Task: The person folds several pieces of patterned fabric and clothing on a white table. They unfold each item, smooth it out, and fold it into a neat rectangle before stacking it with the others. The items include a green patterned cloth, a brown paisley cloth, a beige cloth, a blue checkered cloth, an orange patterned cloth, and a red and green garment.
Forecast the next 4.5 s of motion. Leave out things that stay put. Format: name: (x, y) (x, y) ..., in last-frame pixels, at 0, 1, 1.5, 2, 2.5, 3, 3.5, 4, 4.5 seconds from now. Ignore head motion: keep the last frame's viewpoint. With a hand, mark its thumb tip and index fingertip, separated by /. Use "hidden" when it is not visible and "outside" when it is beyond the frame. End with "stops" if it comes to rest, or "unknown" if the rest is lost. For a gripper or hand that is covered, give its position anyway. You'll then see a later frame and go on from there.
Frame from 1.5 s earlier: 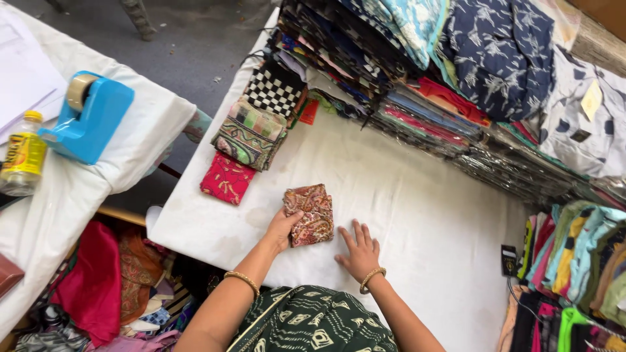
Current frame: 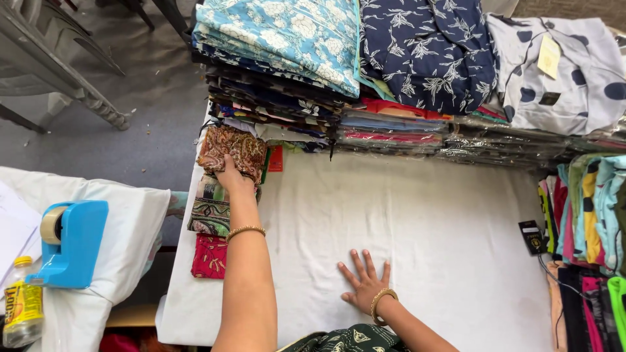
beige swirl-patterned cloth: hidden hidden hidden outside (458, 273) (563, 236) stops
blue checkered cloth: hidden hidden hidden outside (541, 334) outside outside outside (508, 235)
orange patterned cloth: outside outside outside outside outside (434, 332) (438, 271) (456, 282) (315, 297)
red and green garment: (117, 343) (117, 343) (117, 343) outside (399, 308) (438, 251) (533, 230) (470, 294) (282, 298)
left hand: (226, 155)/(218, 155) (111, 312)/(90, 321) unknown
right hand: (340, 294)/(335, 260) (339, 296)/(336, 264) (346, 333)/(330, 294) (347, 329)/(330, 300) (422, 247)/(410, 235) (439, 262)/(450, 245) (541, 249)/(548, 246) (453, 278)/(448, 268) (458, 228)/(466, 214)

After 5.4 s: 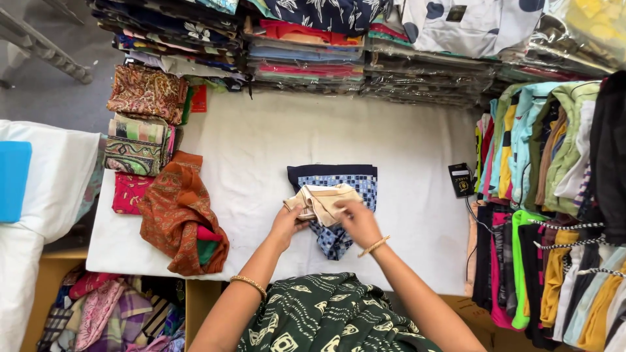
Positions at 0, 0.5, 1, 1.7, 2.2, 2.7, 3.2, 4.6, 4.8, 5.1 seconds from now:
beige swirl-patterned cloth: (323, 201) (340, 173) (372, 165) (332, 218) (330, 218) (370, 144) (342, 153) (352, 209) (353, 212) (351, 206)
blue checkered cloth: (335, 200) (288, 205) (192, 207) (188, 214) stops
left hand: (299, 204)/(304, 202) (249, 205)/(245, 180) (204, 232)/(191, 215) (297, 205)/(295, 196) (319, 191)/(323, 185) (315, 133)/(325, 112) (296, 200)/(300, 183) (304, 217)/(306, 214) (308, 204)/(309, 198) (336, 199)/(337, 192)
right hand: (334, 218)/(331, 211) (375, 180)/(369, 178) (400, 178)/(407, 170) (363, 253)/(362, 247) (340, 236)/(341, 216) (417, 138)/(411, 132) (361, 207)/(358, 199) (304, 188)/(316, 182) (324, 184)/(327, 188) (341, 190)/(341, 196)

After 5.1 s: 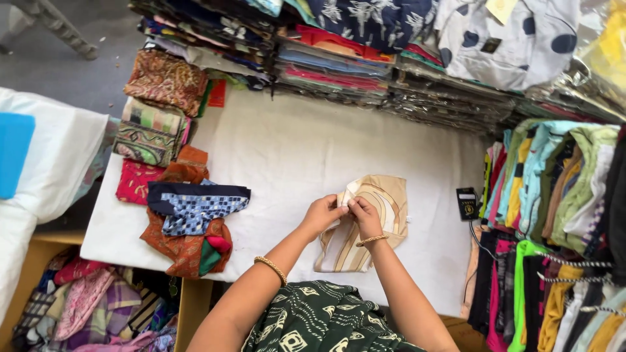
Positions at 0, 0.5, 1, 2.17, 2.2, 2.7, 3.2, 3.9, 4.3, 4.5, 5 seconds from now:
beige swirl-patterned cloth: (366, 221) (389, 149) (347, 169) (365, 171) (367, 171) (375, 204) (378, 168) (354, 192) (350, 188) (352, 186) (352, 177)
left hand: (346, 209)/(347, 202) (277, 122)/(279, 122) (251, 182)/(250, 180) (375, 197)/(381, 180) (376, 199)/(382, 181) (353, 210)/(359, 207) (328, 136)/(332, 129) (289, 225)/(297, 214) (308, 174)/(310, 172) (308, 166)/(317, 151) (332, 209)/(334, 187)
right hand: (351, 200)/(350, 206) (499, 156)/(499, 152) (437, 219)/(446, 218) (382, 207)/(386, 197) (382, 206)/(388, 195) (414, 200)/(421, 194) (452, 150)/(456, 149) (393, 241)/(392, 239) (397, 200)/(397, 200) (398, 186)/(400, 184) (382, 196)/(389, 197)

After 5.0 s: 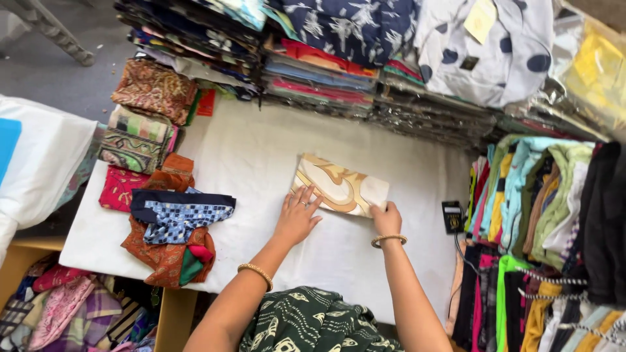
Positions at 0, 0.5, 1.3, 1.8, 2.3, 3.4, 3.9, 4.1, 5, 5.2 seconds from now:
beige swirl-patterned cloth: (340, 186) (316, 174) (262, 170) (163, 160) (157, 136) (142, 141) stops
blue checkered cloth: (180, 214) (180, 214) (180, 214) (180, 214) (180, 214) (180, 214) (200, 210) (282, 243) (380, 234) (380, 235)
left hand: (320, 218)/(322, 196) (266, 219)/(265, 197) (256, 196)/(261, 184) (183, 172)/(183, 157) (168, 147)/(166, 137) (212, 180)/(211, 168) (255, 210)/(259, 210) (288, 223)/(295, 221) (369, 196)/(375, 194) (373, 204)/(377, 199)
right hand: (370, 206)/(377, 207) (322, 185)/(325, 184) (272, 192)/(272, 180) (278, 258)/(274, 213) (277, 260)/(273, 211) (273, 259)/(271, 209) (258, 233)/(270, 194) (306, 238)/(308, 223) (373, 232)/(394, 220) (383, 228)/(391, 216)

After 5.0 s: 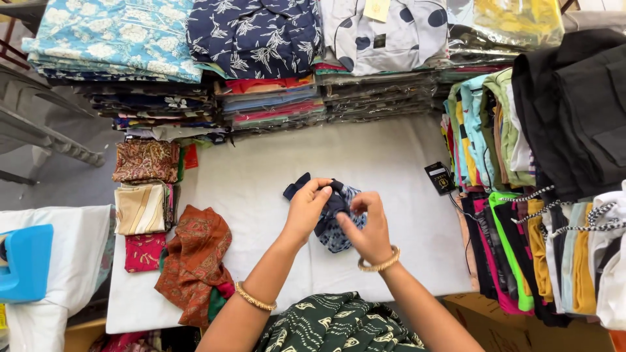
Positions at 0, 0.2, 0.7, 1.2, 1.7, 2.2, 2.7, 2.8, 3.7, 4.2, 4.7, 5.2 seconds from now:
blue checkered cloth: (333, 215) (332, 216) (336, 207) (349, 195) (337, 207) (328, 203) (312, 198) (306, 200) (285, 199) (293, 150) (293, 197) (307, 215)
left hand: (329, 189)/(335, 186) (333, 195)/(338, 189) (338, 199)/(338, 194) (292, 179)/(295, 175) (335, 198)/(337, 186) (331, 198)/(338, 186) (276, 172)/(277, 170) (255, 174)/(258, 173) (159, 170)/(160, 170) (95, 139)/(98, 140) (137, 229)/(139, 228) (187, 261)/(193, 261)
right hand: (338, 218)/(352, 202) (348, 212)/(351, 199) (382, 178)/(380, 176) (404, 168)/(404, 158) (352, 194)/(353, 189) (348, 193)/(349, 189) (344, 206)/(348, 205) (352, 216)/(347, 213) (420, 170)/(417, 163) (517, 92)/(507, 67) (491, 234)/(488, 238) (467, 262)/(459, 261)

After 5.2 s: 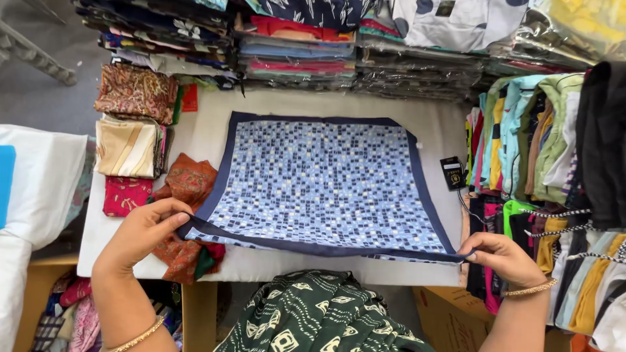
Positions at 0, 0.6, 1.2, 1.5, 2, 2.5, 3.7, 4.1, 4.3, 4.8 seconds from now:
blue checkered cloth: (321, 186) (314, 196) (320, 189) (320, 191) (326, 129) (330, 144) (334, 191) (328, 167) stops
left hand: (187, 218)/(193, 218) (210, 167)/(207, 163) (229, 147)/(227, 136) (227, 148)/(226, 145) (201, 98)/(205, 91) (216, 175)/(220, 169) (245, 165)/(243, 160) (234, 145)/(231, 141) (247, 144)/(243, 135) (273, 161)/(261, 140)
right hand: (470, 255)/(463, 253) (421, 177)/(421, 175) (410, 154)/(413, 146) (414, 153)/(417, 149) (466, 112)/(468, 106) (445, 196)/(447, 192) (427, 183)/(431, 179) (426, 155)/(430, 151) (417, 150)/(425, 137) (406, 165)/(422, 147)

